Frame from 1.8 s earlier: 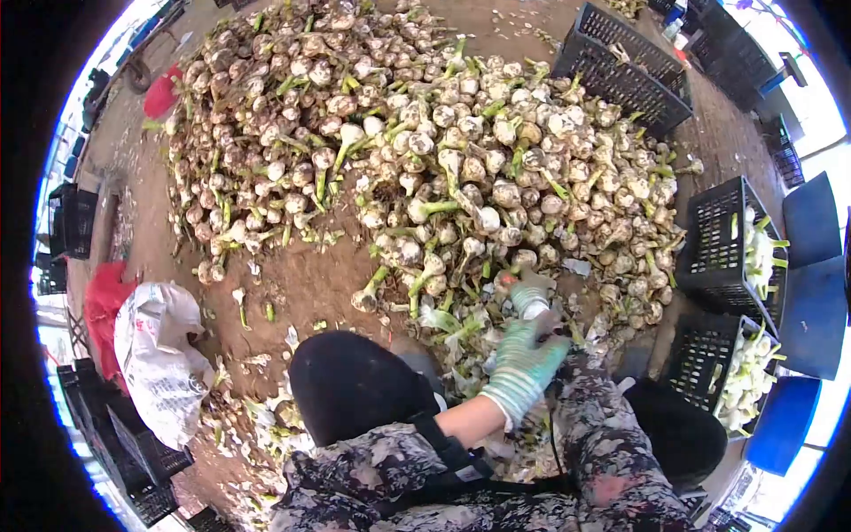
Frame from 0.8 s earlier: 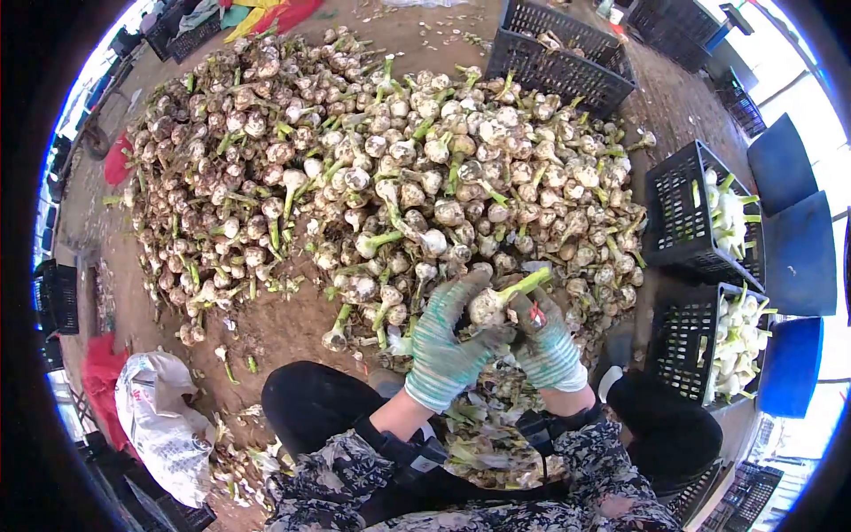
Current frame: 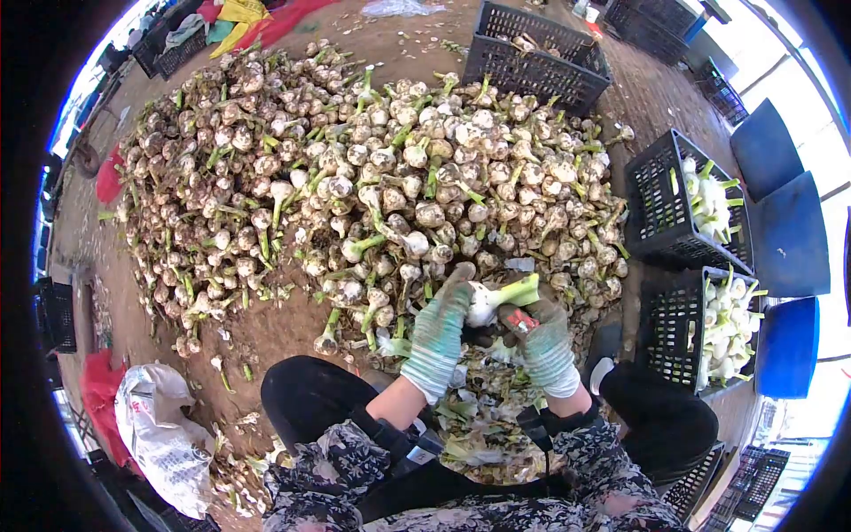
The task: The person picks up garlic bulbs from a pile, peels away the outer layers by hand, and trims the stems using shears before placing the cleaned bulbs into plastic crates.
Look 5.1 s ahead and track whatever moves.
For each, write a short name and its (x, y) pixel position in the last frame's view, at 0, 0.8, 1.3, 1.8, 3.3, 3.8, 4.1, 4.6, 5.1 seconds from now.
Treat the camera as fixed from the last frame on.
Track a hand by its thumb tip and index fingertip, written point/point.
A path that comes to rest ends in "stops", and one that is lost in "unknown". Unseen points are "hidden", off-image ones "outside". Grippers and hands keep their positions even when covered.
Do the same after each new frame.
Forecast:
garlic bulb with thick green stem: (480, 305) (503, 319) (509, 340) (515, 351) (481, 337) (526, 330) hidden hidden hidden
garlic bulb with slim green stem: hidden hidden hidden hidden hidden hidden hidden (458, 262) (488, 297)
small red-handled cutting tool: (521, 321) (551, 342) (587, 304) (560, 341) (526, 337) (545, 343) (521, 315) (483, 275) (531, 305)
left hand: (478, 293)/(465, 268) (516, 335)/(505, 294) (527, 367)/(510, 306) (525, 380)/(518, 309) (450, 291)/(465, 270) (473, 296)/(457, 273) (485, 329)/(466, 300) (431, 288)/(433, 280) (494, 315)/(475, 274)
right hand: (511, 312)/(508, 294) (542, 325)/(538, 305) (575, 304)/(566, 289) (541, 336)/(534, 331) (521, 332)/(522, 322) (550, 339)/(536, 310) (556, 286)/(551, 264) (462, 259)/(464, 247) (514, 291)/(509, 270)

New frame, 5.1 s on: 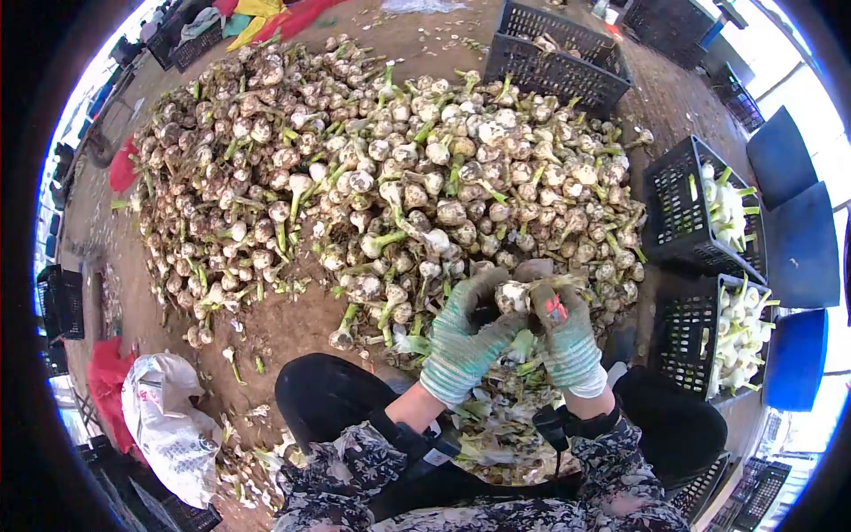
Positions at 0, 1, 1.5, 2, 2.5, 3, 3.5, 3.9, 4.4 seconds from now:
garlic bulb with slim green stem: (513, 298) (519, 315) (525, 317) (542, 338) (539, 334) (550, 351) (521, 339) (496, 340) (499, 349)
small red-handled cutting tool: (555, 307) (556, 336) (568, 335) (584, 332) (544, 386) (609, 343) (549, 376) (564, 340) (541, 360)
left hand: (519, 316)/(501, 274) (512, 308)/(515, 290) (519, 309)/(515, 290) (547, 357)/(548, 317) (542, 360)/(543, 306) (555, 373)/(562, 328) (523, 326)/(520, 282) (490, 299)/(509, 277) (498, 294)/(512, 273)
right hand: (539, 293)/(534, 271) (545, 329)/(547, 305) (554, 330)/(557, 317) (581, 318)/(576, 312) (541, 374)/(545, 341) (589, 340)/(567, 327) (548, 354)/(553, 328) (539, 340)/(544, 319) (520, 347)/(518, 321)

